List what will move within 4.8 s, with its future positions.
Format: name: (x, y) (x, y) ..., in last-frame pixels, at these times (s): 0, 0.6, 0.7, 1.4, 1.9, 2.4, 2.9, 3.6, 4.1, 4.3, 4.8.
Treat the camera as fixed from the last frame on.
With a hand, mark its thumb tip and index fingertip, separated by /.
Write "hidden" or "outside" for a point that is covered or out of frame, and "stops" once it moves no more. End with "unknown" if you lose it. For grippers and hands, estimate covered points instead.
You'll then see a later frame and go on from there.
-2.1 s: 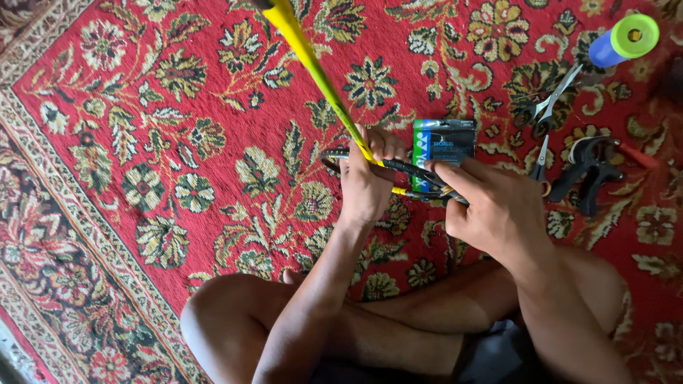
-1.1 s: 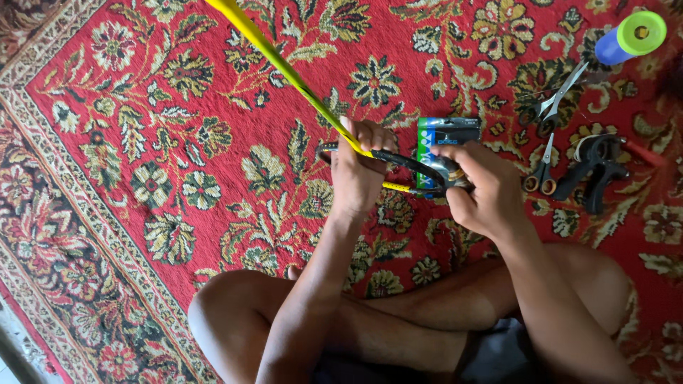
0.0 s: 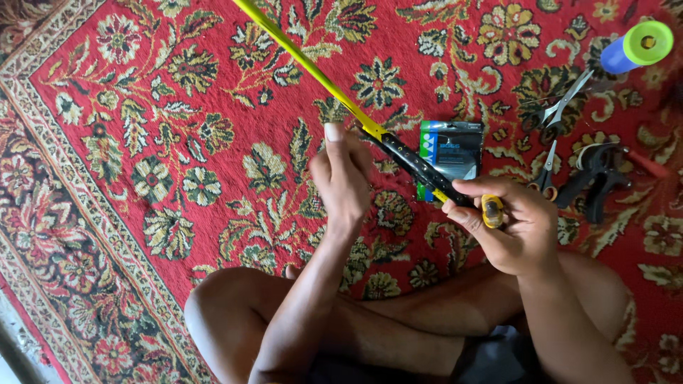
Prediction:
yellow and black badminton racket: (374, 129) (360, 134) (362, 135) (367, 133) (367, 136) (362, 135) (366, 143) stops
yellow and black cutting pliers: (492, 211) (490, 187) (486, 187) (459, 189) (457, 189) (452, 185) (454, 191) (457, 191) (452, 186) (452, 187) (458, 186)
left hand: (329, 131)/(366, 163) (419, 146)/(329, 97) (419, 147)/(332, 100) (422, 146)/(338, 100) (426, 146)/(335, 100) (418, 141)/(322, 99) (426, 150)/(330, 109) (426, 149)/(342, 104) (419, 144)/(336, 104) stops
right hand: (445, 211)/(450, 186) (462, 179)/(461, 162) (460, 184)/(471, 155) (475, 194)/(445, 159) (471, 196)/(445, 159) (471, 192)/(436, 153) (470, 201)/(436, 162) (476, 197)/(448, 164) (460, 182)/(440, 157) (460, 185)/(439, 159) (470, 189)/(448, 155)

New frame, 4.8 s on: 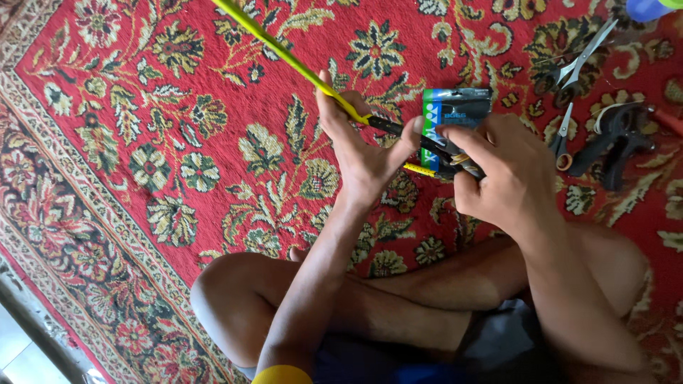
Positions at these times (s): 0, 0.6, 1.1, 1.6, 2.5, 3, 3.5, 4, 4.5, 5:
yellow and black badminton racket: (360, 118) (365, 120) (363, 119) (347, 114) (355, 116) (355, 115) (338, 112) stops
yellow and black cutting pliers: (462, 161) (465, 165) (458, 163) (466, 162) (449, 161) (451, 161) (486, 163) (481, 182) (444, 162) (442, 165)
left hand: (416, 116)/(323, 76) (424, 119)/(331, 79) (423, 118)/(329, 80) (398, 108)/(306, 75) (412, 115)/(319, 75) (413, 116)/(323, 79) (386, 108)/(293, 63) (383, 107)/(288, 59) (379, 103)/(295, 70) (382, 102)/(293, 73)
right hand: (475, 163)/(451, 128) (484, 167)/(449, 132) (471, 162)/(449, 134) (472, 165)/(445, 126) (466, 166)/(443, 132) (459, 163)/(441, 137) (496, 181)/(463, 140) (489, 186)/(462, 152) (462, 170)/(435, 133) (463, 169)/(432, 133)

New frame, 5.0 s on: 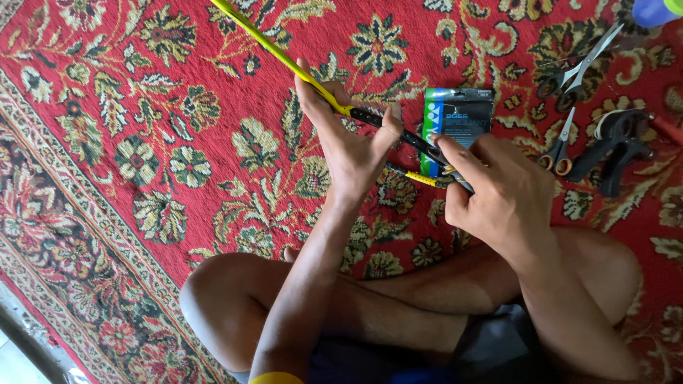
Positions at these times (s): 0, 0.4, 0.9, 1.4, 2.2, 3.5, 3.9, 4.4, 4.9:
yellow and black badminton racket: (341, 109) (342, 110) (345, 112) (345, 113) (341, 113) (327, 101) (344, 100) (374, 81) (411, 41)
yellow and black cutting pliers: (450, 171) (451, 168) (453, 167) (455, 169) (456, 169) (511, 225) (508, 231) (507, 210) (489, 169)
left hand: (391, 102)/(297, 69) (394, 104)/(301, 68) (397, 105)/(305, 69) (395, 106)/(304, 73) (391, 105)/(304, 68) (340, 90)/(317, 64) (346, 83)/(320, 72) (391, 98)/(360, 52) (445, 215)/(432, 147)
right hand: (472, 175)/(441, 137) (468, 174)/(442, 139) (463, 166)/(440, 139) (473, 176)/(444, 137) (454, 168)/(442, 156) (477, 250)/(462, 247) (472, 265)/(450, 229) (465, 240)/(450, 204) (446, 191)/(441, 156)

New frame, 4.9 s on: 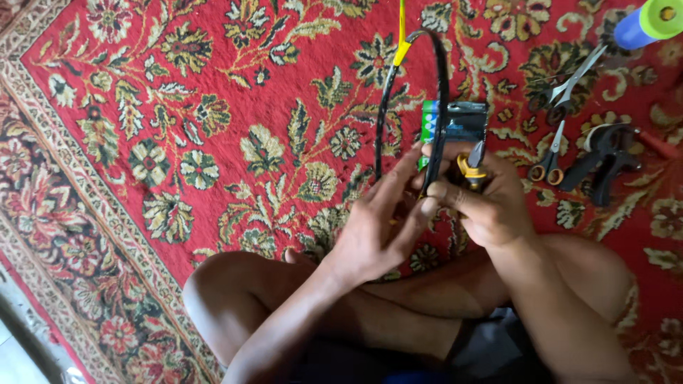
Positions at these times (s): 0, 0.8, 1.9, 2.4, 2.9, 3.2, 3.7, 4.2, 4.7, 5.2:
yellow and black badminton racket: (401, 52) (398, 41) (387, 45) (386, 47) (392, 47) (390, 47) stops
yellow and black cutting pliers: (473, 167) (472, 195) (453, 201) stops
left hand: (430, 206)/(419, 144) (429, 199)/(427, 157) (430, 193)/(418, 166) (431, 193)/(422, 168) stops
right hand: (434, 187)/(430, 156) (496, 202)/(455, 162) (470, 212)/(440, 172) (473, 216)/(447, 170) (458, 214)/(435, 178) (474, 213)/(446, 169) (471, 225)/(450, 175) (460, 207)/(437, 177) (469, 217)/(448, 172) (449, 213)/(429, 198)

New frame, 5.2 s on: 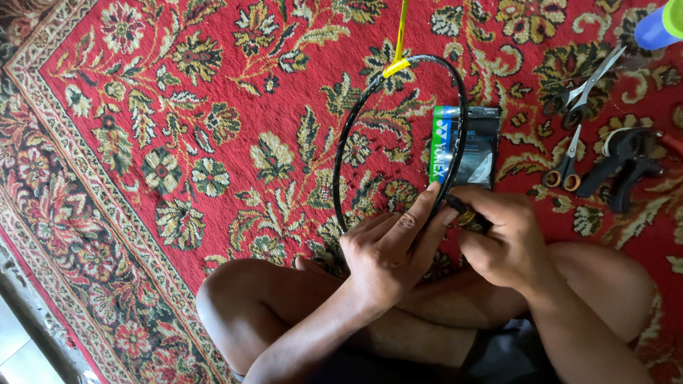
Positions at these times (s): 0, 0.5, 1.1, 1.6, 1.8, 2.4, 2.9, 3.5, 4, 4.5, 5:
yellow and black badminton racket: (396, 67) (394, 67) (397, 67) (405, 65) (403, 66) (395, 72) (401, 71) (411, 64) (415, 64) (417, 47) (409, 36)
yellow and black cutting pliers: (467, 217) (468, 217) (468, 216) (469, 198) (476, 200) (477, 203) (483, 204) (521, 195) (537, 196) (553, 178) (466, 204)
left hand: (447, 213)/(433, 187) (449, 211)/(434, 186) (449, 211)/(436, 187) (456, 215)/(437, 176) (451, 214)/(430, 171) (443, 213)/(429, 178) (456, 220)/(441, 181) (447, 236)/(447, 183) (448, 239)/(450, 181) (445, 227)/(325, 154) (405, 211)/(414, 160)
right hand: (460, 228)/(439, 212) (480, 229)/(460, 189) (464, 228)/(452, 222) (464, 229)/(460, 216) (462, 207)/(458, 199) (496, 218)/(467, 172) (495, 214)/(472, 182) (516, 226)/(501, 182) (512, 209)/(518, 174) (526, 164)/(535, 131) (447, 189)/(451, 164)

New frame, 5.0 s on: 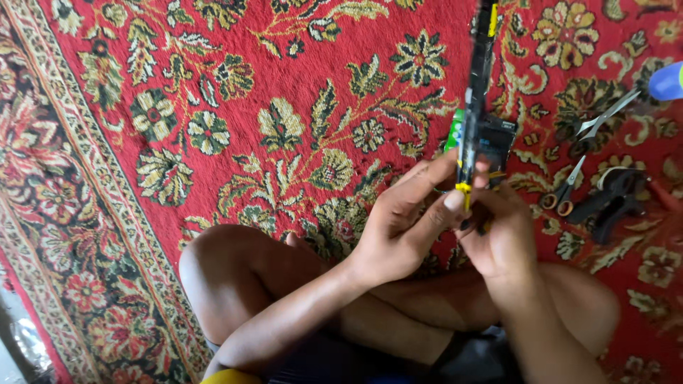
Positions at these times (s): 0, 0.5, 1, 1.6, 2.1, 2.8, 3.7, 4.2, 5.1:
yellow and black badminton racket: (488, 23) (486, 26) (511, 31) (513, 36) (509, 48) (498, 58) (480, 55) (481, 51) (475, 53)
yellow and black cutting pliers: (486, 208) (506, 212) (536, 217) (530, 222) (533, 213) (521, 217) (500, 222) (498, 217) (493, 218)
left hand: (459, 200)/(473, 151) (458, 210)/(473, 159) (480, 217)/(498, 175) (485, 220)/(509, 183) (479, 211)/(484, 155) (484, 212)/(484, 164) (481, 215)/(487, 182) (480, 211)/(483, 174) (479, 213)/(481, 179)
right hand: (471, 190)/(478, 166) (450, 192)/(453, 155) (547, 224)/(543, 180) (551, 234)/(532, 197) (533, 229)/(521, 180) (533, 228)/(516, 182) (527, 243)/(503, 202) (511, 240)/(494, 189) (509, 241)/(493, 190)

